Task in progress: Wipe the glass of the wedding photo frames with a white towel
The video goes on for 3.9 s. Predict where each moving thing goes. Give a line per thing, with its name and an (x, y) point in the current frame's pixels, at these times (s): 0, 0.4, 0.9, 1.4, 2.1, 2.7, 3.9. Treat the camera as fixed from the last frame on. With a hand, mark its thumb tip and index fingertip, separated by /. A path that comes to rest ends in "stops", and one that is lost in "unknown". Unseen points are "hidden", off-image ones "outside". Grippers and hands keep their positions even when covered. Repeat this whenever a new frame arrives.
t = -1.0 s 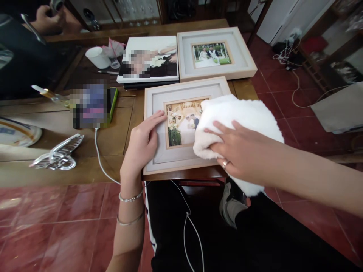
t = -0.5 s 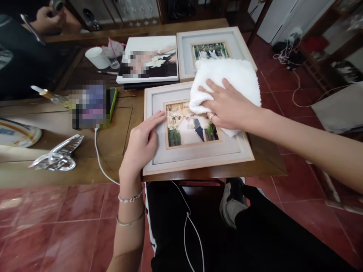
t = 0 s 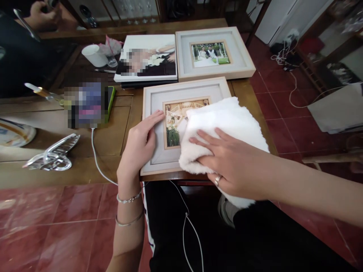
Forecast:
white fluffy towel: (224, 142) (216, 93) (233, 153) (215, 90) (203, 129) (199, 117) (200, 137)
left hand: (154, 128)/(169, 116) (154, 128)/(169, 116) (153, 128)/(168, 117) (154, 128)/(169, 116) (153, 128)/(166, 114) (153, 128)/(163, 112) (154, 124)/(156, 106)
right hand: (207, 169)/(198, 162) (198, 115)/(187, 106) (211, 175)/(206, 176) (196, 111)/(188, 101) (188, 152)/(178, 147) (182, 144)/(175, 142) (188, 172)/(181, 169)

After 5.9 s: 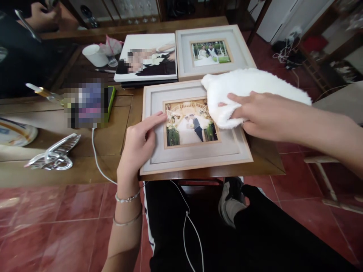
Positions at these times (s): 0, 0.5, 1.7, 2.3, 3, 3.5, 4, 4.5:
white fluffy towel: (250, 96) (258, 137) (259, 156) (232, 83) (237, 140) (215, 138) (238, 97) (241, 111)
left hand: (152, 130)/(171, 117) (152, 130)/(170, 116) (153, 129)/(171, 117) (153, 129)/(171, 116) (154, 128)/(169, 114) (153, 126)/(166, 111) (154, 127)/(169, 113) (154, 127)/(166, 112)
right hand: (245, 119)/(234, 124) (241, 162)/(230, 163) (235, 184)/(219, 176) (217, 104)/(206, 96) (216, 172)/(206, 166) (195, 169)/(188, 166) (224, 120)/(211, 115) (220, 131)/(214, 127)

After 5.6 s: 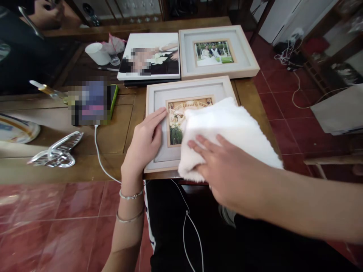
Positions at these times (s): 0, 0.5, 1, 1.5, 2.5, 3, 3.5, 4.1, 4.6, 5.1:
white fluffy towel: (227, 142) (209, 88) (208, 142) (185, 94) (220, 96) (185, 79) (217, 103) (272, 146) (238, 80) (262, 155)
left hand: (161, 125)/(172, 112) (157, 127)/(172, 112) (157, 123)/(169, 109) (154, 119)/(156, 99) (161, 125)/(167, 106) (155, 129)/(173, 118) (155, 128)/(173, 119) (156, 126)/(172, 115) stops
right hand: (205, 175)/(191, 166) (195, 115)/(184, 107) (189, 172)/(179, 167) (174, 125)/(163, 118) (205, 113)/(195, 111) (182, 105)/(175, 105) unknown

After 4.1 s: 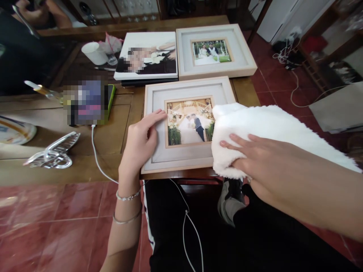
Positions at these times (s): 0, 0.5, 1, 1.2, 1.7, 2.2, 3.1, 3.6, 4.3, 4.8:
white fluffy towel: (269, 145) (235, 79) (260, 154) (249, 150) (231, 82) (245, 154) (264, 127) (234, 81) (181, 89) (213, 82)
right hand: (239, 172)/(238, 176) (223, 97)/(213, 93) (240, 186)/(229, 181) (227, 172)/(213, 161) (214, 104)/(206, 97) (226, 188)/(211, 174) (241, 156)/(231, 157) (216, 105)/(209, 103) (169, 106)/(163, 106) (203, 103)/(196, 104)

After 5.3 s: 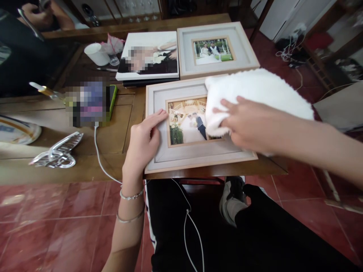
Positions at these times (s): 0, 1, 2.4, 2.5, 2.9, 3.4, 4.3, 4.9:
white fluffy towel: (255, 104) (242, 119) (233, 151) (226, 136) (228, 91) (230, 137) (225, 139) (210, 92)
right hand: (231, 130)/(228, 137) (218, 130)/(213, 135) (210, 180)/(202, 173) (209, 162)/(201, 155) (211, 109)/(198, 101) (213, 165)/(204, 163) (201, 172)/(192, 164) (193, 116)/(183, 105)

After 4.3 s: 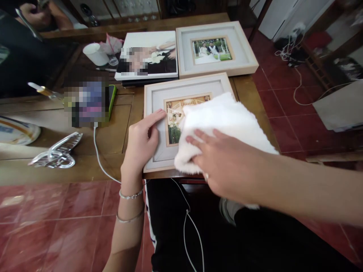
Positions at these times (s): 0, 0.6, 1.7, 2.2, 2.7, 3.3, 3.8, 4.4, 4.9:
white fluffy towel: (224, 138) (209, 91) (204, 85) (207, 144) (212, 94) (187, 127) (249, 110) (173, 81) hidden
left hand: (155, 125)/(169, 114) (155, 127)/(171, 115) (156, 126)/(170, 113) (156, 125)/(169, 113) (156, 125)/(169, 113) (150, 118)/(155, 100) (160, 124)/(166, 110) stops
right hand: (200, 171)/(191, 164) (192, 115)/(183, 104) (189, 111)/(180, 101) (188, 179)/(178, 172) (196, 119)/(185, 110) (178, 159)/(172, 158) (241, 141)/(229, 147) (168, 105)/(159, 104) unknown

